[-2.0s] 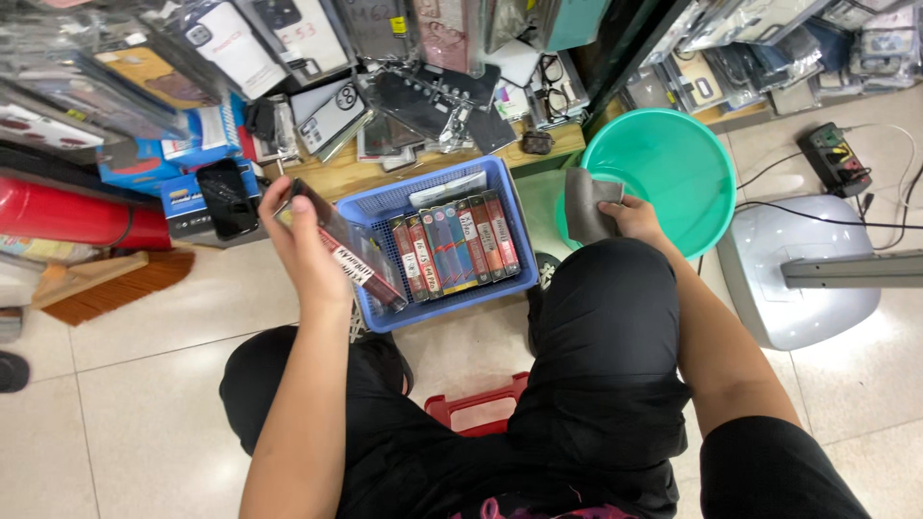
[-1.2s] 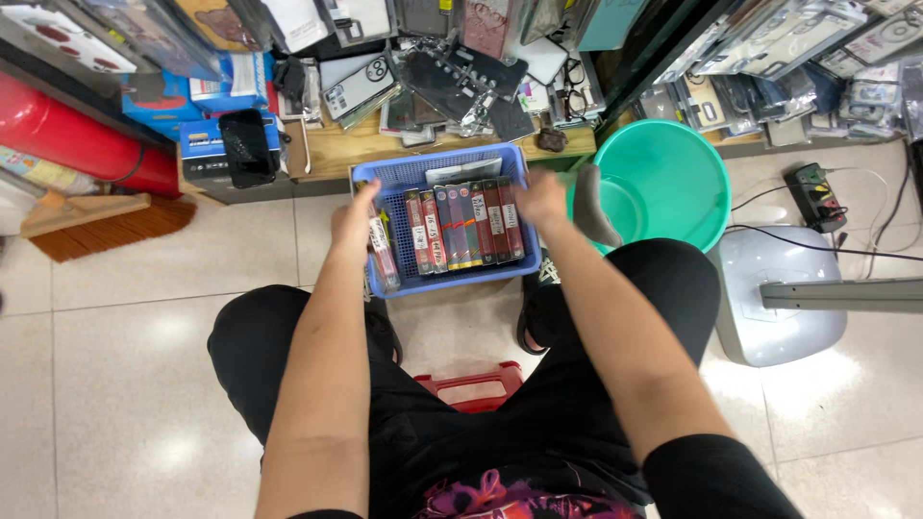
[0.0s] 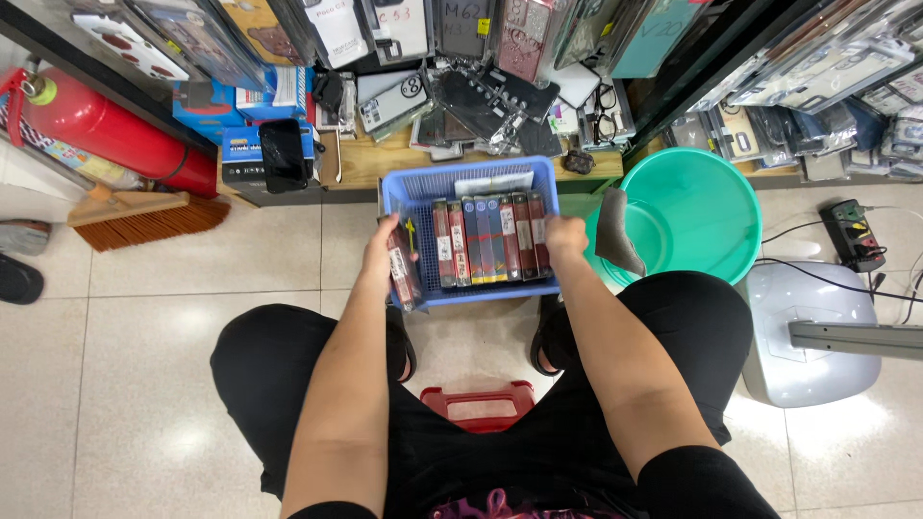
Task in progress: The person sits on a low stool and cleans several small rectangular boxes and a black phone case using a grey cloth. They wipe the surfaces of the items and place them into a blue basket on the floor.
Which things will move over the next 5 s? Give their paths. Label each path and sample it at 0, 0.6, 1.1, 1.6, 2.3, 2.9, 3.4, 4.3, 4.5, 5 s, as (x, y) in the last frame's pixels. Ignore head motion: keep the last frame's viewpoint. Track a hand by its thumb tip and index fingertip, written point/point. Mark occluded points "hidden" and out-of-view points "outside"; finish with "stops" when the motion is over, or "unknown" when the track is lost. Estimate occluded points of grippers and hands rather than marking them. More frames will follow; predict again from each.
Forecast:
blue plastic basket: (472, 231) (509, 156) (511, 158) (506, 156) (506, 156) (506, 156) (506, 156) (507, 156) (502, 159) (472, 219)
red screen protector pack with white label: (401, 265) (391, 159) (392, 166) (411, 252) (448, 246) (426, 253) (427, 245) (446, 240) (446, 240) hidden
left hand: (402, 217)/(405, 235) (385, 95)/(406, 128) (416, 112)/(418, 124) (459, 220)/(445, 223) (435, 215)/(416, 185) (403, 215)/(384, 187) (395, 209)/(376, 189) (411, 164)/(374, 156) (424, 162)/(394, 165) (412, 242)/(374, 241)
right hand: (550, 220)/(554, 225) (587, 185)/(586, 193) (590, 183)/(599, 193) (559, 170)/(574, 145) (481, 254)/(500, 251) (450, 244)/(455, 244) (447, 256)/(455, 244) (577, 195)/(589, 185) (580, 193)/(587, 179) (562, 215)/(559, 202)

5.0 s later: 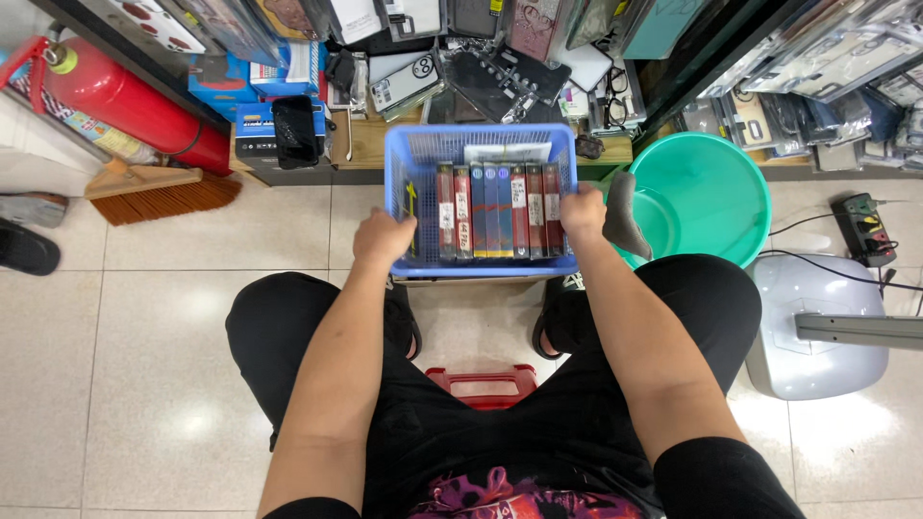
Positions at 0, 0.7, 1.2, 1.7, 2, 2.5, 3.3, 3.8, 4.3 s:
grey cloth: (623, 216) (623, 216) (623, 216) (623, 216) (623, 216) (623, 216) (622, 213) (645, 116) (492, 160)
red tempered glass pack with white label: (446, 212) (446, 212) (446, 212) (450, 208) (444, 204) (462, 92) outside (421, 43) (402, 72)
left hand: (422, 221)/(384, 220) (435, 241)/(408, 244) (452, 235)/(439, 229) (462, 241)/(446, 244) (454, 239)/(443, 242) (445, 139)/(442, 134) (383, 106)/(408, 91) (439, 151)/(421, 111) (434, 176)/(412, 121)
right hand: (571, 200)/(569, 187) (558, 215)/(556, 209) (528, 179)/(531, 173) (597, 133)/(598, 126) (562, 137)/(562, 126) (569, 136)/(567, 123) (634, 206)/(637, 206) (631, 123)/(673, 67) (473, 156)/(484, 136)

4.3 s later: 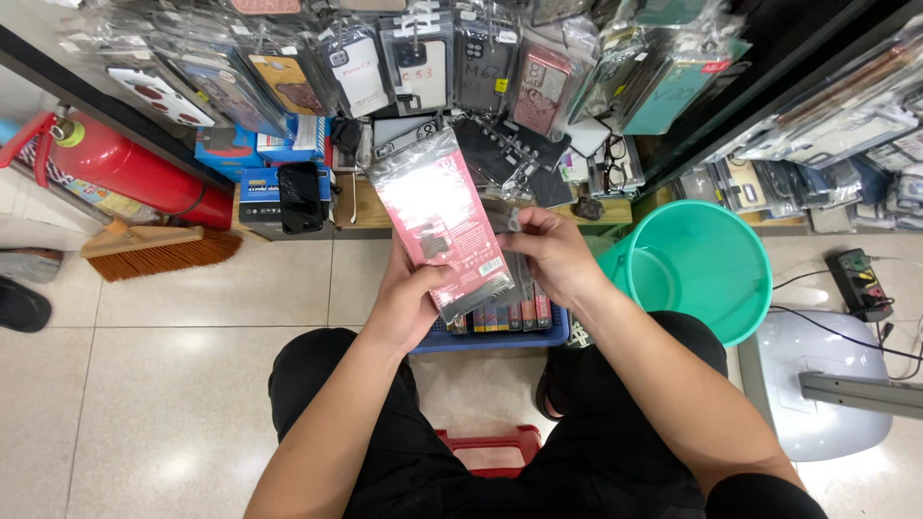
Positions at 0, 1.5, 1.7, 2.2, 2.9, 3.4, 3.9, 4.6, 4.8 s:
grey cloth: (508, 245) (494, 209) (554, 187) (456, 267) (461, 271) (486, 225) (576, 253) (562, 247) (558, 284)
red tempered glass pack with white label: (440, 223) (490, 286) (502, 276) (466, 239) (421, 223) (489, 277) (508, 282) (527, 294) (515, 298)
left hand: (452, 270)/(429, 211) (469, 263)/(484, 223) (475, 263)/(495, 225) (424, 245)/(466, 219) (383, 217)/(433, 199) (473, 250)/(496, 211) (500, 308)/(507, 240) (509, 330)/(519, 259) (507, 333)/(521, 264)
right hand: (490, 243)/(500, 224) (491, 270)/(492, 185) (579, 195)/(570, 170) (456, 319)/(441, 245) (498, 337)/(450, 273) (491, 268)/(482, 196) (650, 256)/(568, 206) (619, 272)/(541, 225) (617, 340)/(536, 272)

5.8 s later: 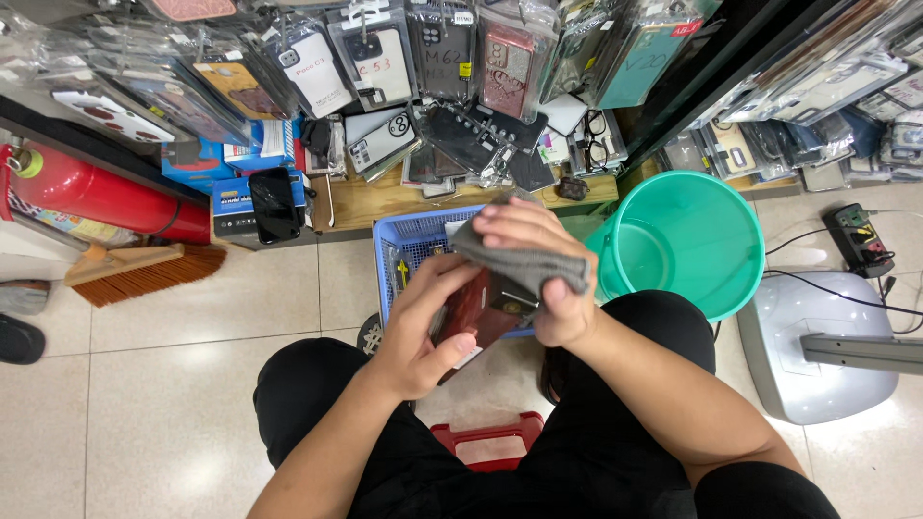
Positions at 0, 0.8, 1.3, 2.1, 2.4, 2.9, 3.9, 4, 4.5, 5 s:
grey cloth: (516, 257) (525, 232) (400, 339) (503, 216) (512, 221) (443, 302) (472, 249) (494, 234) (530, 185) (447, 308)
red tempered glass pack with white label: (482, 310) (469, 298) (397, 246) (469, 292) (416, 252) (413, 265) (430, 272) (448, 279) (384, 242) (345, 231)
left hand: (474, 337)/(480, 263) (450, 320)/(465, 261) (350, 236)/(400, 223) (451, 273)/(477, 223) (370, 244)/(402, 220) (404, 254)/(401, 211) (432, 264)/(415, 216) (442, 271)/(423, 221) (361, 238)/(360, 206) (341, 227)/(306, 199)
right hand: (564, 289)/(485, 242) (537, 212)/(507, 218) (397, 403)/(364, 348) (514, 199)/(489, 157) (542, 174)/(502, 159) (470, 372)/(427, 296) (482, 280)/(461, 225) (499, 252)/(476, 203) (584, 160)/(513, 154) (418, 354)/(411, 252)

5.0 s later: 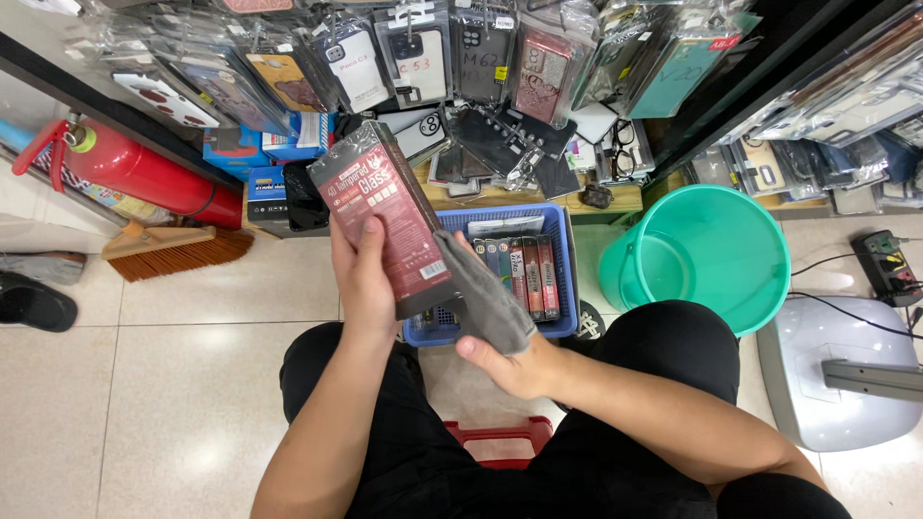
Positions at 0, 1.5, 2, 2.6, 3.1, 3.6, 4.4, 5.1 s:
grey cloth: (483, 296) (467, 269) (552, 207) (485, 264) (499, 303) (500, 250) (468, 331) (507, 268)
red tempered glass pack with white label: (385, 219) (471, 259) (468, 270) (479, 307) (447, 260) (480, 304) (394, 233) (463, 283)
left hand: (383, 214)/(350, 186) (428, 231)/(493, 228) (457, 258)/(457, 215) (462, 255)/(451, 213) (419, 226)/(407, 194) (476, 265)/(459, 211) (374, 214)/(336, 187) (469, 268)/(430, 216)
right hand: (453, 336)/(451, 241) (452, 311)/(444, 241) (547, 220)/(535, 181) (488, 297)/(463, 240) (489, 325)/(467, 260) (498, 278)/(484, 216) (454, 370)/(436, 298) (492, 306)/(482, 222)

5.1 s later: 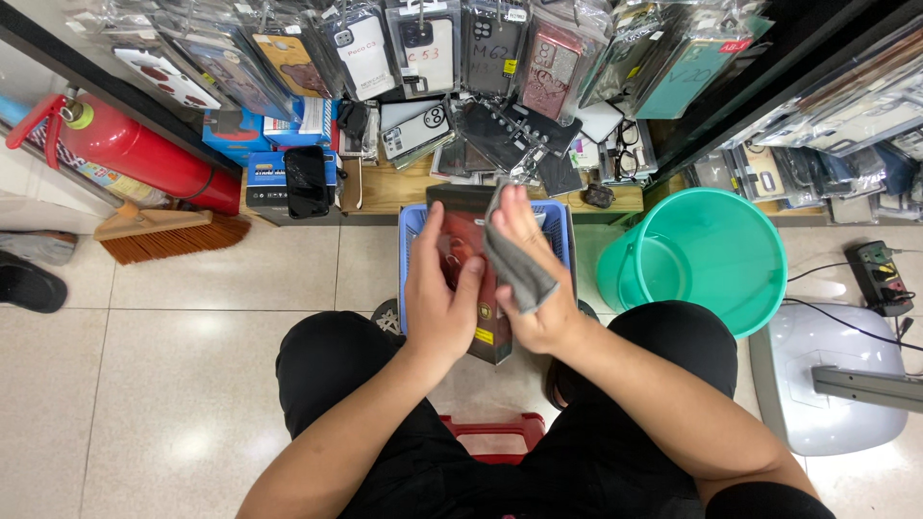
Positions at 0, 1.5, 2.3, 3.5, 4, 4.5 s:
grey cloth: (516, 259) (494, 279) (516, 204) (565, 186) (427, 321) (534, 234)
red tempered glass pack with white label: (469, 274) (349, 195) (504, 294) (508, 287) (422, 231) (495, 304)
left hand: (476, 259)/(438, 205) (344, 202)/(349, 187) (503, 257)/(525, 227) (492, 263)/(527, 237) (374, 222)/(425, 199) (487, 273)/(520, 237)
right hand: (500, 298)/(492, 213) (523, 245)/(513, 254) (516, 237)/(510, 166) (599, 192)/(560, 145) (413, 374)/(401, 304) (531, 267)/(530, 188)

